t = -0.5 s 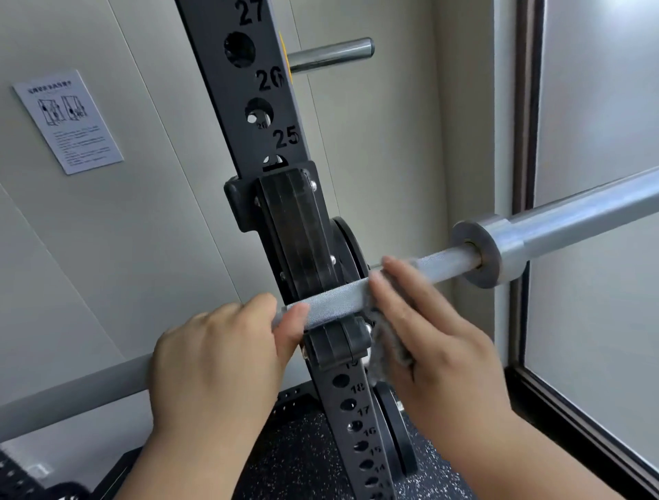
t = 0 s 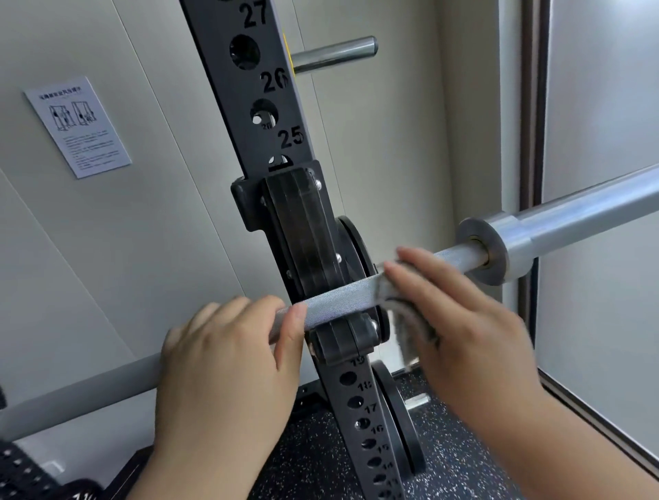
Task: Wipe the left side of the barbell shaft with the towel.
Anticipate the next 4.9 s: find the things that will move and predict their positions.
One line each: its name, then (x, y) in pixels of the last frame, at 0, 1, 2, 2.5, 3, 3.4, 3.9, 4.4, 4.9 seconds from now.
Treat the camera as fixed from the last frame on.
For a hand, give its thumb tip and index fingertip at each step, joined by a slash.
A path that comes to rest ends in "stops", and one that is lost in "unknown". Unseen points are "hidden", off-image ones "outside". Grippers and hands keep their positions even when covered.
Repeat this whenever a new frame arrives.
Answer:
small gray towel: (407, 314) (402, 319) (443, 303) (407, 319) (431, 312) (448, 289) (394, 311) (435, 305) (395, 327)
left hand: (296, 305)/(274, 346) (300, 283)/(275, 332) (285, 296)/(255, 349) (282, 285)/(247, 348) (274, 293)/(258, 341) (291, 321)/(267, 314) (293, 282)/(252, 348) (282, 284)/(251, 348) (277, 294)/(257, 340)
right hand: (400, 313)/(387, 270) (410, 305)/(393, 268) (445, 294)/(436, 250) (410, 318)/(391, 266) (430, 290)/(413, 247) (450, 251)/(443, 246) (400, 303)/(383, 270) (437, 283)/(433, 251) (401, 314)/(385, 278)

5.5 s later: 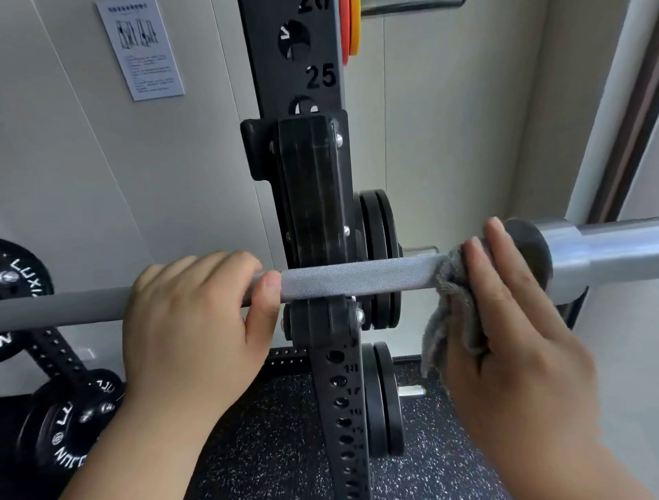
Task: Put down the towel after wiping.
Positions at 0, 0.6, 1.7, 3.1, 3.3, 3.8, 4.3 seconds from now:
small gray towel: (453, 311) (310, 431) outside hidden hidden hidden hidden
left hand: (262, 260)/(243, 292) (234, 454)/(241, 414) outside unknown
right hand: (464, 301)/(474, 247) (303, 419)/(297, 404) outside unknown

